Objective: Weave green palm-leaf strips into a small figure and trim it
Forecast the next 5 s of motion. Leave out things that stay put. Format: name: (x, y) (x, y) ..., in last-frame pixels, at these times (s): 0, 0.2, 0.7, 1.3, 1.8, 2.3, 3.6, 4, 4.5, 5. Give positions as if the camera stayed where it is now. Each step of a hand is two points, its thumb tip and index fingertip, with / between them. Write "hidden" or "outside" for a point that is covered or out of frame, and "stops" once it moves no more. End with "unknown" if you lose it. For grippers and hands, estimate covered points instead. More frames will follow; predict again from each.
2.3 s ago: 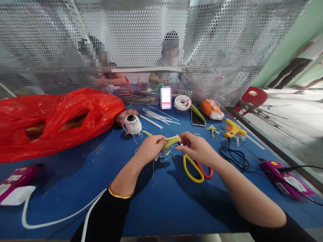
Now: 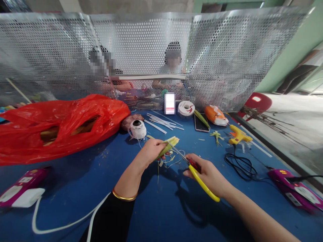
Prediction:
yellow and red handled scissors: (194, 172) (193, 172) (190, 170) (190, 172) (187, 173) (186, 173) (185, 172) (184, 171) (188, 165) (186, 172)
slim green leaf husk: (166, 149) (167, 149) (165, 149) (168, 149) (165, 152) (163, 154) (160, 157) (161, 155) (156, 145) (157, 151)
left hand: (169, 144)/(170, 149) (168, 143)/(170, 150) (168, 143)/(170, 150) (169, 146)/(171, 152) (169, 146)/(170, 152) (169, 147)/(171, 153) (171, 151)/(168, 156) (170, 150)/(166, 158) (160, 142)/(160, 147) (170, 149)/(170, 144)
right hand: (186, 171)/(184, 163) (189, 170)/(182, 164) (183, 168)/(182, 165) (183, 168)/(182, 165) (184, 167)/(181, 164) (186, 168)/(180, 163) (182, 166)/(180, 164) (178, 166)/(180, 162) (185, 163)/(188, 157) (184, 164)/(184, 158)

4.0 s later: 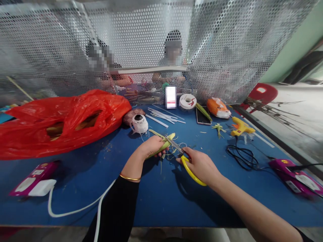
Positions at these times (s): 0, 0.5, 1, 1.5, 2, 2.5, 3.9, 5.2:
yellow and red handled scissors: (185, 162) (189, 157) (187, 163) (187, 167) (187, 167) (187, 167) (186, 159) (192, 160)
slim green leaf husk: (163, 146) (159, 136) (162, 143) (173, 144) (163, 116) hidden (150, 114) (150, 114)
tapered green leaf husk: (203, 112) (203, 112) (203, 112) (203, 112) (203, 112) (203, 112) (203, 112) (181, 135)
left hand: (172, 143)/(168, 150) (162, 135)/(161, 141) (172, 142)/(171, 138) (184, 149)/(182, 129) (171, 133)/(162, 143) (175, 134)/(168, 136) (151, 180)/(149, 172) (169, 131)/(171, 135)
right hand: (180, 158)/(182, 154) (186, 155)/(189, 149) (186, 156)/(186, 150) (187, 142)/(185, 142) (172, 115)/(172, 118) unknown

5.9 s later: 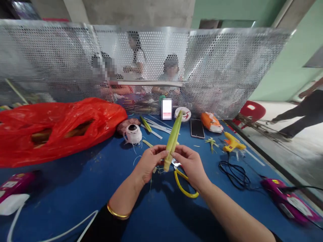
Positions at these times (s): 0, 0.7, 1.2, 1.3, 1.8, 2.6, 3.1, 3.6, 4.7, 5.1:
yellow and red handled scissors: (183, 179) (183, 179) (183, 179) (183, 179) (183, 179) (179, 172) (190, 165) (188, 173) (186, 176) (187, 177)
tapered green leaf husk: (173, 140) (172, 141) (171, 144) (170, 144) (165, 137) (150, 155) (148, 158) (153, 158) (156, 163) (156, 166)
left hand: (172, 151)/(171, 149) (175, 154)/(170, 151) (172, 152)/(169, 150) (172, 151)/(168, 150) (162, 143)/(158, 148) (159, 148)/(154, 151) (158, 146)/(154, 149) (162, 148)/(160, 151) (164, 153)/(163, 156) (166, 155)/(164, 158)
right hand: (170, 152)/(169, 149) (172, 153)/(173, 153) (173, 153)/(174, 152) (172, 153)/(172, 152) (176, 151)/(176, 153) (190, 177)/(183, 168) (185, 167)/(180, 154) (181, 176)/(178, 162) (176, 176)/(177, 175) (176, 177)/(181, 179)

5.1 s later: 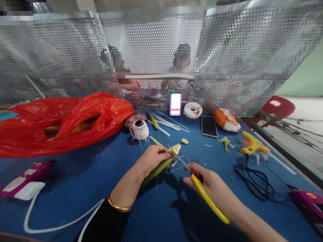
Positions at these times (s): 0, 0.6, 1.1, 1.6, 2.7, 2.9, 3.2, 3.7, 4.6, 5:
tapered green leaf husk: (162, 164) (162, 168) (162, 166) (161, 165) (160, 163) (165, 159) (174, 140) (169, 141) (173, 140) (172, 142)
left hand: (173, 154)/(172, 157) (177, 158)/(174, 160) (176, 158)/(171, 161) (174, 158)/(170, 160) (174, 156)/(172, 153) (176, 160)/(175, 153) (164, 140)/(162, 142) (178, 150)/(177, 147) stops
right hand: (184, 179)/(190, 181) (183, 183)/(187, 181) (183, 178)/(187, 183) (183, 180)/(184, 175) (191, 156)/(189, 148) (173, 154)/(172, 150) (189, 143)/(191, 145) (179, 151)/(178, 153) (181, 152)/(180, 151) (182, 151)/(182, 151)

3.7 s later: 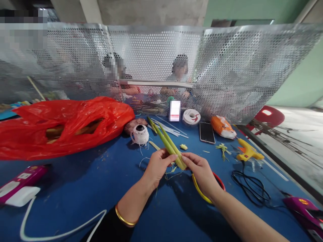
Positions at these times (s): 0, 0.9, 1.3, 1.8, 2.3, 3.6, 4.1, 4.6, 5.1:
tapered green leaf husk: (171, 146) (174, 145) (173, 147) (175, 145) (175, 147) (184, 151) (187, 152) stops
left hand: (179, 155)/(178, 152) (180, 155)/(178, 153) (178, 155)/(176, 153) (185, 160)/(180, 156) (178, 162)/(181, 158) (181, 157)/(180, 155) (182, 157)/(181, 155) (180, 156)/(180, 154) (180, 157)/(178, 153)

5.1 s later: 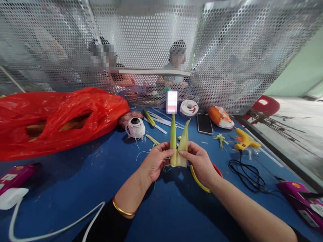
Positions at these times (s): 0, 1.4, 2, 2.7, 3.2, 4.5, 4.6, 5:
tapered green leaf husk: (183, 145) (186, 144) (188, 144) (190, 137) (184, 141) (174, 149) (173, 150) (174, 153)
pointed green leaf piece: (173, 142) (169, 143) (167, 142) (169, 138) (148, 126) (127, 143) stops
left hand: (178, 150)/(175, 146) (180, 151)/(174, 147) (177, 148)/(172, 145) (174, 144)/(175, 144) (154, 133)/(153, 136) (182, 152)/(180, 150) (182, 152)/(180, 150) (177, 150)/(175, 150)
right hand: (179, 151)/(181, 148) (179, 151)/(181, 147) (180, 150)/(182, 145) (182, 147)/(184, 148) (183, 146)/(182, 147) (181, 152)/(183, 150) (182, 152)/(183, 150) (180, 155)/(180, 153)

